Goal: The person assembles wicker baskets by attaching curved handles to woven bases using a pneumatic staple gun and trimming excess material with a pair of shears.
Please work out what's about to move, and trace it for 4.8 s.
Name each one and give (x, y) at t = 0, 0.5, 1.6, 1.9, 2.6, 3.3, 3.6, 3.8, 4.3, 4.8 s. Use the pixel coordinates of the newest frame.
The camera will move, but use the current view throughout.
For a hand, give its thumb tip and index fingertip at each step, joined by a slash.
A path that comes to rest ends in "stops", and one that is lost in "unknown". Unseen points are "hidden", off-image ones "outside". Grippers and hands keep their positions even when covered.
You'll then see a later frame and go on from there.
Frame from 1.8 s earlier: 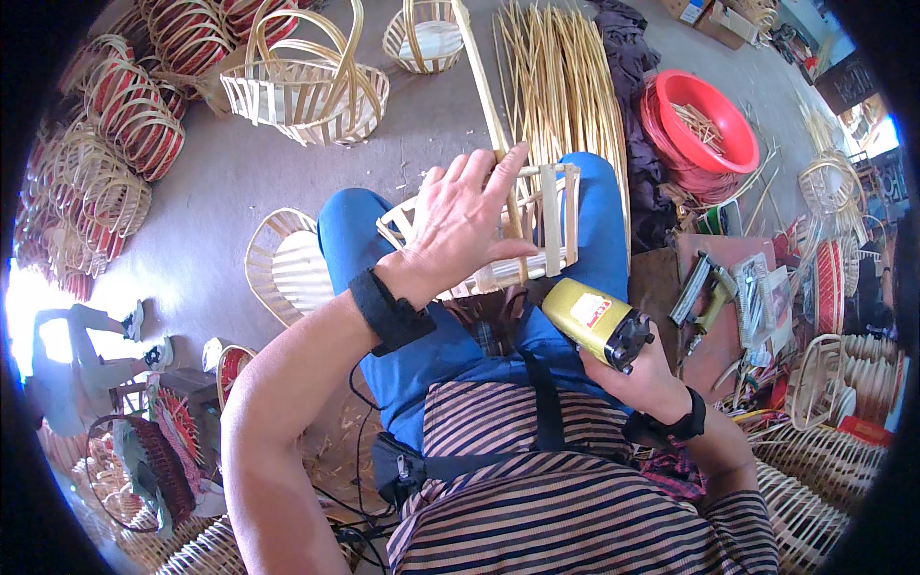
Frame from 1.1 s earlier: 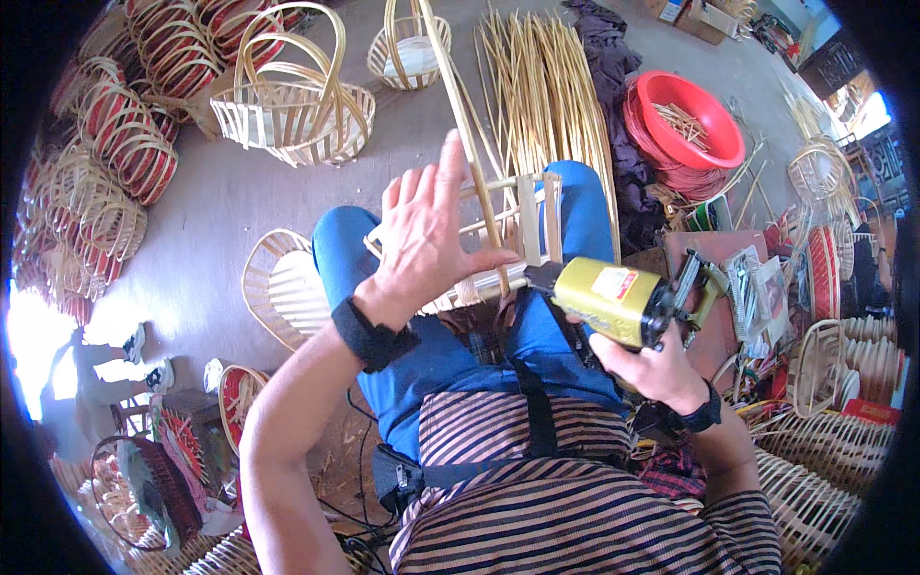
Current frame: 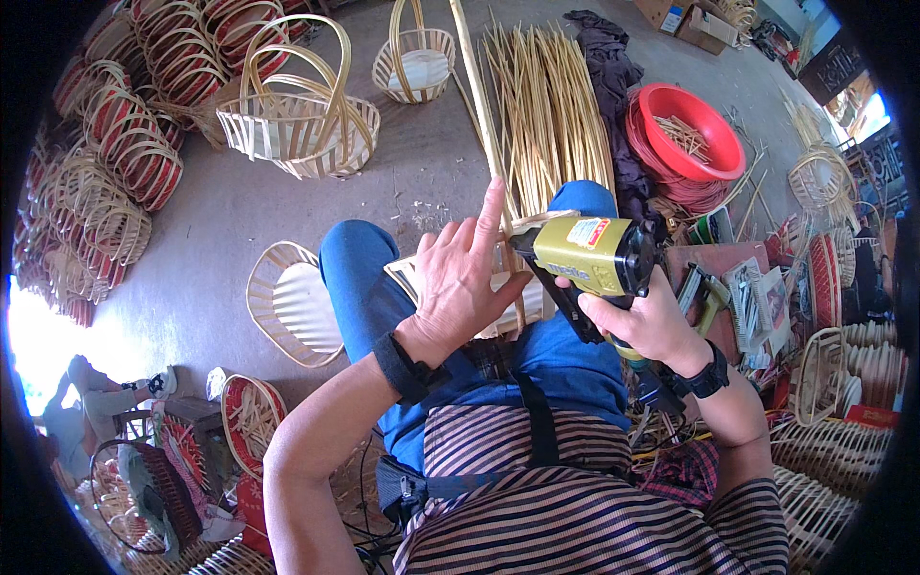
oval slatted wicker basket: (489, 280) (491, 273) (490, 276) (497, 281) (499, 281) (489, 277) (471, 270) (463, 269) (497, 247) (478, 289)
long cane handle strip: (477, 93) (465, 86) (455, 80) (507, 84) (566, 78) (485, 77) (416, 60) (381, 15) (151, 127) (183, 84)
yellow and black pneumatic staple gun: (589, 262) (610, 259) (713, 345) (714, 345) (718, 348) (712, 357) (707, 364) (701, 372) stops
left hand: (527, 264)/(501, 166) (521, 260)/(490, 162) (519, 267)/(461, 162) (494, 291)/(416, 199) (517, 319)/(455, 229) (498, 119)/(457, 81) (448, 17)/(446, 43) (401, 3)/(418, 28) (238, 180)/(283, 206) (297, 200)/(353, 221)
right hand: (596, 291)/(580, 254) (610, 290)/(599, 256) (708, 349)/(727, 339) (707, 349)/(727, 338) (706, 355)/(727, 339) (661, 266)/(689, 222) (564, 238)/(552, 167) (545, 256)/(540, 207) (490, 302)/(469, 257) unknown

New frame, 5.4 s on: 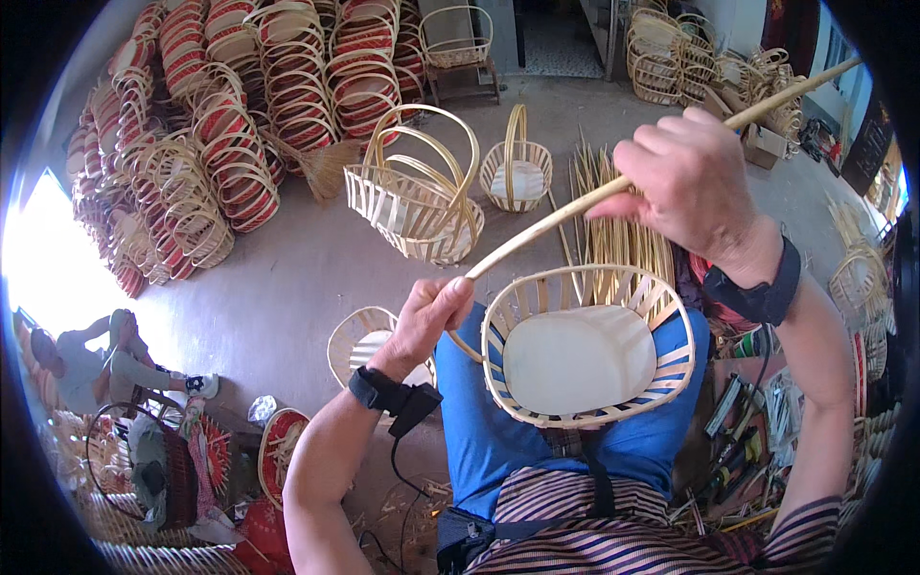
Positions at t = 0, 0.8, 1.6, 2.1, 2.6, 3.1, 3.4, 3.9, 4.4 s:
oval slatted wicker basket: (586, 346) (572, 336) (541, 376) (545, 388) (539, 398) (536, 401) (535, 398) (527, 378) (552, 331)
long cane handle strip: (553, 220) (308, 221) (554, 190) (552, 210) (559, 228) (561, 230) (557, 227) (522, 216) (523, 186)
yellow and black pneumatic staple gun: (733, 457) (733, 457) (755, 440) (691, 379) (649, 357) (649, 358) (654, 366) (748, 459) (746, 458)
left hand: (468, 266)/(458, 311) (443, 363)/(452, 350) (565, 311)/(555, 325) (573, 326)/(565, 331) (579, 326)/(574, 325) (578, 328)/(573, 325) (573, 323)/(569, 319) (554, 276)/(548, 278) (516, 222)/(515, 276)
right hand: (607, 200)/(660, 171) (742, 387)/(745, 394) (739, 445)/(741, 447) (673, 423)/(672, 396) (646, 400)/(633, 374) (649, 399)/(634, 368) (647, 400)/(639, 379) (742, 458)/(755, 453) (659, 381)/(669, 345)

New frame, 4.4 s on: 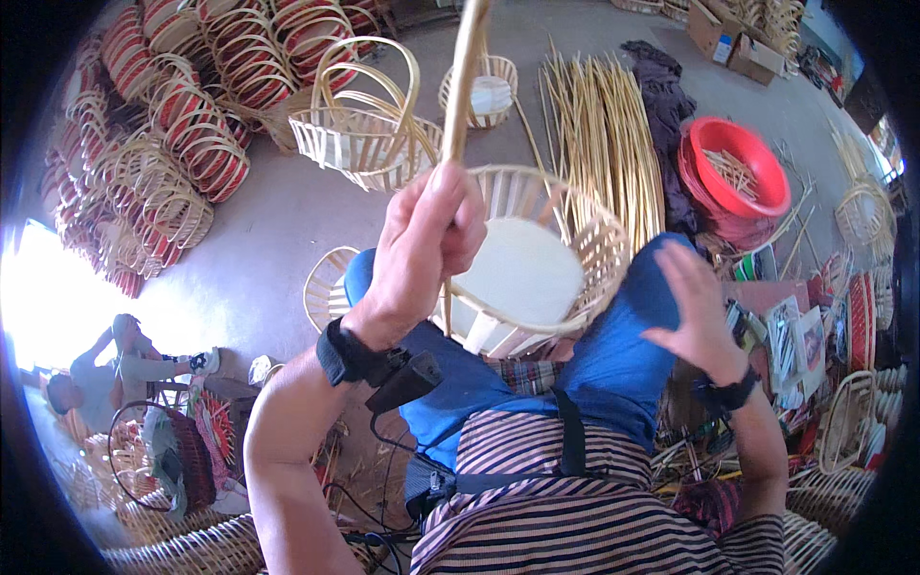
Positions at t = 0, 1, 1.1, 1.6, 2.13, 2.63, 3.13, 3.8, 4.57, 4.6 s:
oval slatted wicker basket: (525, 263) (555, 266) (555, 266) (555, 266) (555, 266) (555, 266) (522, 265) (557, 261) (526, 275) (520, 274)
long cane handle strip: (459, 108) (348, 69) (379, 61) (520, 157) (592, 141) (570, 44) (488, 101) (449, 69) (513, 112) (500, 103)
left hand: (456, 151)/(467, 210) (378, 190)/(419, 223) (395, 192)/(422, 233) (397, 199)/(390, 241) (358, 210)/(364, 206) (643, 54)/(647, 41) (643, 235)/(634, 216) (624, 228)/(627, 231) (533, 264)/(543, 191) (527, 265)/(542, 196)
right hand: (656, 310)/(666, 272) (376, 26)/outside (393, 45)/outside (641, 145)/(674, 113) (774, 177)/(779, 180) (705, 160)/(689, 170) (670, 184)/(656, 185) (655, 241)/(624, 246) (566, 304)/(549, 316) (584, 305)/(566, 317)

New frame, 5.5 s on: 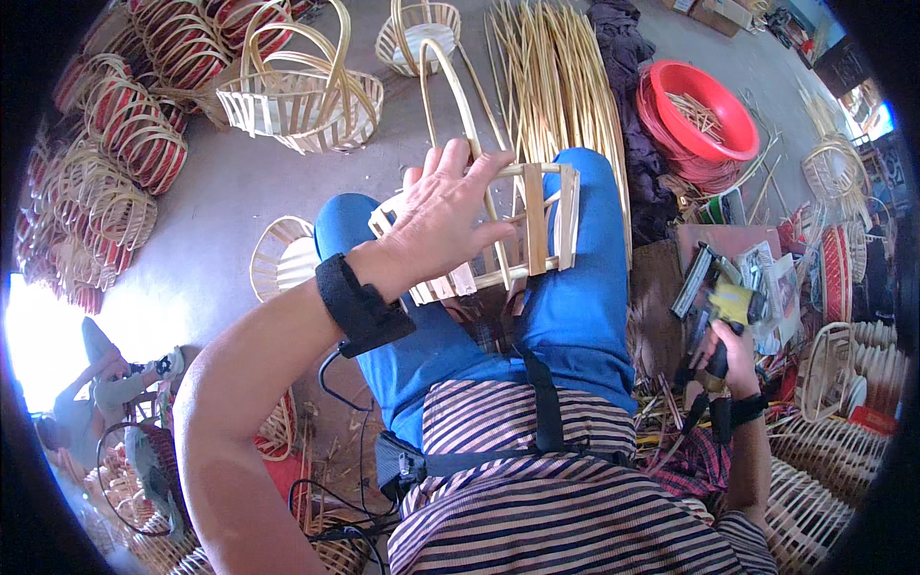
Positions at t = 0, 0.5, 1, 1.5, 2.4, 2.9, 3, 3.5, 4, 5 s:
oval slatted wicker basket: (482, 233) (480, 234) (484, 234) (490, 260) (485, 241) (452, 220) (451, 222) (450, 208) (387, 300) (370, 338)
long cane handle strip: (431, 43) (427, 40) (430, 39) (441, 42) (437, 43) (400, 27) (406, 25) outside (319, 106) (283, 120)
yellow and black pneumatic staple gun: (730, 313) (596, 318) (590, 318) (595, 236) (698, 274) (723, 332) (720, 329) (718, 337) (714, 348) (714, 348)
left hand: (509, 217)/(517, 145) (521, 219)/(526, 137) (521, 216)/(526, 132) (529, 254)/(489, 124) (419, 249)/(396, 183) (559, 236)/(572, 206) (551, 226)/(566, 197) (435, 228)/(445, 211) (316, 297)/(320, 292) (304, 321)/(292, 347)
right hand: (726, 314)/(722, 318) (594, 346)/(590, 323) (593, 344)/(587, 322) (603, 274)/(593, 239) (695, 274)/(688, 265) (716, 329)/(736, 323) (712, 330)/(734, 322) (704, 284)/(725, 267) (597, 265)/(607, 249) (585, 267)/(588, 256)

